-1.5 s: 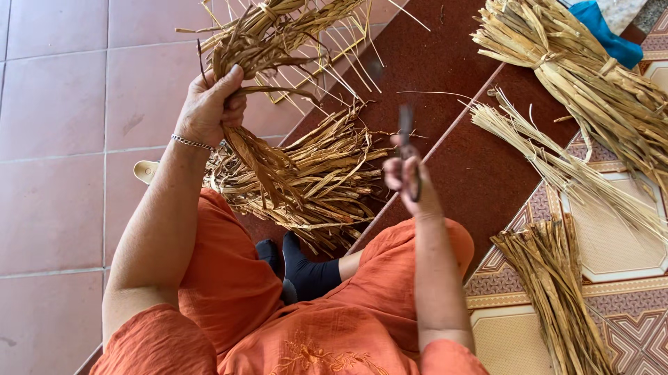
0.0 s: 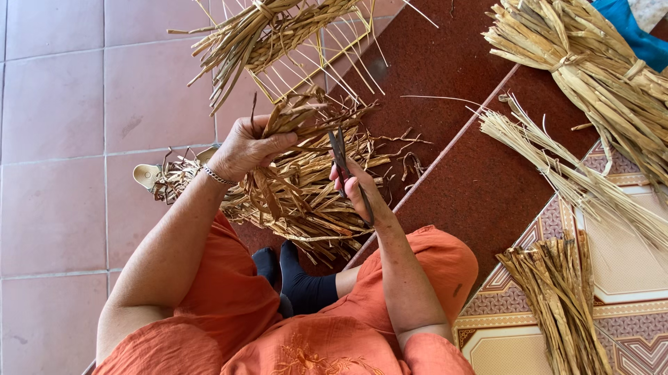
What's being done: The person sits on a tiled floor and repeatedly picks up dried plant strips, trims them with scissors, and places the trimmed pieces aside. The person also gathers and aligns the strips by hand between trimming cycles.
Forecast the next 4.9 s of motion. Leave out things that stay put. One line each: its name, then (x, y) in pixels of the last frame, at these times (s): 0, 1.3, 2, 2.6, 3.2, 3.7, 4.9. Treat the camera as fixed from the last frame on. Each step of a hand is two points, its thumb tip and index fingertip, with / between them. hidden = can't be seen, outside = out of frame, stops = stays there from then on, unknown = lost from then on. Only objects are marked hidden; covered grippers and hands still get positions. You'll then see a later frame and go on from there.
black metal scissors: (343, 172) (335, 182) (356, 173) (353, 179) (359, 180) (353, 181) (357, 178)
thick bunch of dried brown strips: (269, 141) (274, 154) (293, 161) (294, 156) (295, 153) (287, 145) (300, 154)
left hand: (292, 138)/(296, 134) (279, 143)/(276, 159) (294, 168)/(302, 169) (290, 156)/(290, 170) (290, 153)/(290, 165) (286, 146)/(291, 151) (295, 159)/(301, 161)
right hand: (353, 181)/(333, 152) (352, 193)/(317, 170) (372, 179)/(337, 155) (370, 187)/(335, 160) (373, 190)/(344, 155) (369, 190)/(341, 159) (370, 181)/(346, 155)

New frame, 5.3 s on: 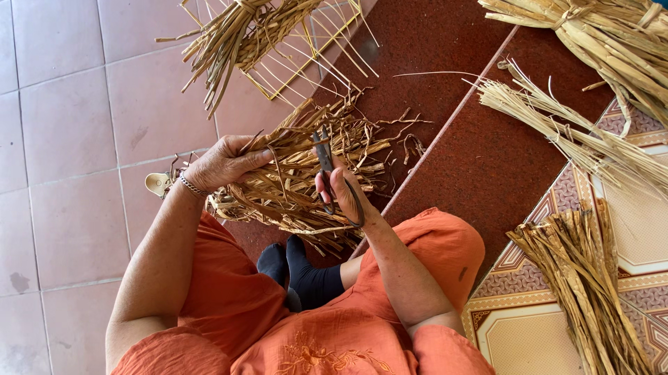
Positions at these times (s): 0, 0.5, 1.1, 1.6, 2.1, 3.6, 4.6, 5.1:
black metal scissors: (330, 169) (337, 164) (339, 165) (351, 165) (327, 181) (342, 169) (345, 167) (305, 178)
thick bunch of dried brown strips: (271, 148) (274, 150) (277, 149) (265, 141) (270, 147) (259, 151) (269, 147) (286, 152)
left hand: (268, 154)/(274, 159) (272, 159)/(278, 164) (273, 157)/(281, 159) (262, 142)/(264, 156) (265, 149)/(267, 164) (255, 150)/(257, 164) (285, 154)/(286, 138) (297, 164)/(293, 136)
right hand: (340, 171)/(317, 147) (343, 172)/(323, 145) (335, 174)/(335, 139) (368, 165)/(336, 143) (347, 166)/(310, 162) (360, 159)/(328, 151) (347, 180)/(329, 142) (291, 199)/(305, 152)

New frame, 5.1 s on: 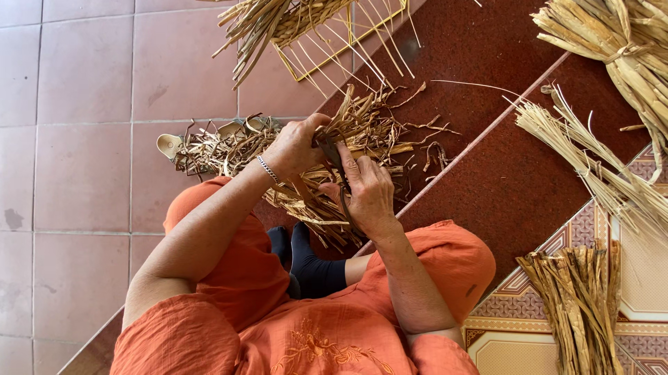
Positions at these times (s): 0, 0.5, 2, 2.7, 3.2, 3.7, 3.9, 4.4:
black metal scissors: (338, 167) (339, 167) (355, 169) (362, 165) (367, 162) (373, 163) (441, 153) (382, 175)
thick bunch of dried brown strips: (318, 138) (321, 135) (321, 122) (328, 126) (328, 128) (334, 128) (322, 127) (307, 119)
left hand: (328, 151)/(328, 122) (332, 150)/(325, 108) (314, 120)/(325, 123) (323, 132)/(328, 136) (321, 134)/(326, 137) (331, 136)/(330, 138) (319, 133)/(320, 140) (317, 132)/(317, 122)
right hand: (321, 185)/(343, 141) (323, 183)/(344, 141) (357, 177)/(346, 147) (356, 172)/(358, 139) (367, 168)/(362, 145) (380, 162)/(360, 168) (459, 159)/(429, 128) (395, 182)/(361, 151)

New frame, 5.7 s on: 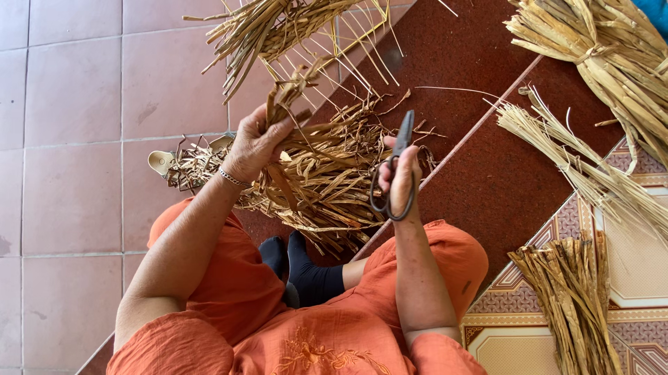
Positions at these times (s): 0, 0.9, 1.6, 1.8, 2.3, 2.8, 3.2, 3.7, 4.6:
black metal scissors: (398, 165) (344, 176) (342, 175) (358, 173) (355, 168) (373, 165) (469, 171) (455, 196) hidden
thick bunch of dried brown strips: (278, 115) (277, 114) (287, 119) (286, 118) (292, 135) (299, 137) (298, 133) (248, 96) (517, 290)
left hand: (288, 120)/(291, 116) (287, 120)/(290, 113) (298, 132)/(299, 126) (295, 130)/(299, 124) (296, 141)/(296, 150) (302, 144)/(306, 151) (306, 165)/(306, 124) (255, 110)/(258, 112) outside/(506, 354)
right hand: (416, 150)/(385, 142) (343, 183)/(330, 161) (340, 179)/(332, 162) (359, 173)/(339, 163) (367, 160)/(339, 150) (386, 157)/(355, 153) (452, 174)/(486, 156) (454, 203)/(466, 190) (481, 310)/(491, 293)

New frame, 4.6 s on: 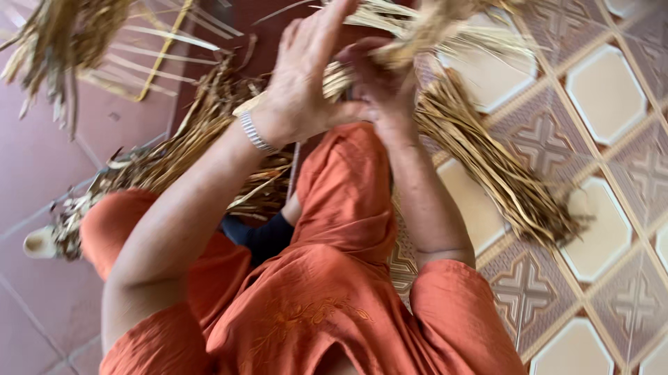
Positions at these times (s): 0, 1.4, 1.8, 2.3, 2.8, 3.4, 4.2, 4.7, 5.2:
thick bunch of dried brown strips: (386, 57) (462, 130) stops
small bunch of flat dried strips: hidden hidden hidden (229, 131) (253, 147) (251, 131) (253, 140) (250, 143) (279, 134)
thin dried strip scrap: hidden hidden hidden hidden hidden hidden hidden (176, 134) outside
left hand: (372, 113)/outside (208, 105)/(198, 97) (241, 155)/(221, 154) (234, 129)/(229, 128) (270, 189)/(263, 181) (251, 148)/(242, 127) (220, 120)/(242, 132) (204, 130)/(212, 124) (7, 175)/outside
right hand: (359, 59)/(361, 50) (505, 187)/(496, 187) (401, 120)/(400, 117) (262, 128)/(260, 128) (253, 117)/(243, 127) (243, 125)/(237, 129) (245, 130)/(230, 144) (246, 124)/(234, 131) (316, 86)/(305, 93)

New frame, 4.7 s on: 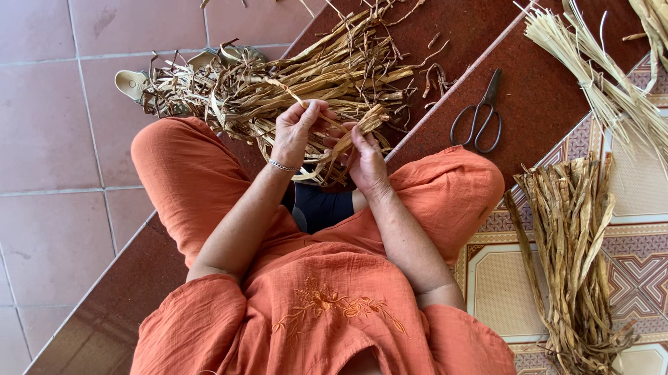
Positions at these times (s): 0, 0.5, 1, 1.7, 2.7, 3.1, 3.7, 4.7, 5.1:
small bunch of flat dried strips: (350, 141) (380, 144) (367, 160) (381, 146) (411, 142) (350, 159) (364, 155) (406, 160) (410, 159)
handful of long dried strips: hidden hidden hidden hidden hidden hidden hidden (326, 81) (337, 70)
thin dried strip scrap: (287, 92) (124, 22) hidden hidden hidden hidden hidden hidden hidden
left hand: (315, 103)/(325, 100) (120, 56)/(101, 34) (318, 136)/(336, 113) (316, 157)/(317, 153) (133, 102)/(131, 101) (272, 138)/(269, 133) (349, 176)/(355, 150) (328, 108)/(321, 81) (334, 95)/(322, 99)
right hand: (358, 122)/(341, 119) (450, 120)/(435, 121) (382, 118)/(364, 116) (415, 106)/(407, 103) (477, 107)/(483, 94) (367, 124)/(359, 115) (376, 129)/(362, 140) (429, 112)/(417, 111) (425, 112)/(416, 111)

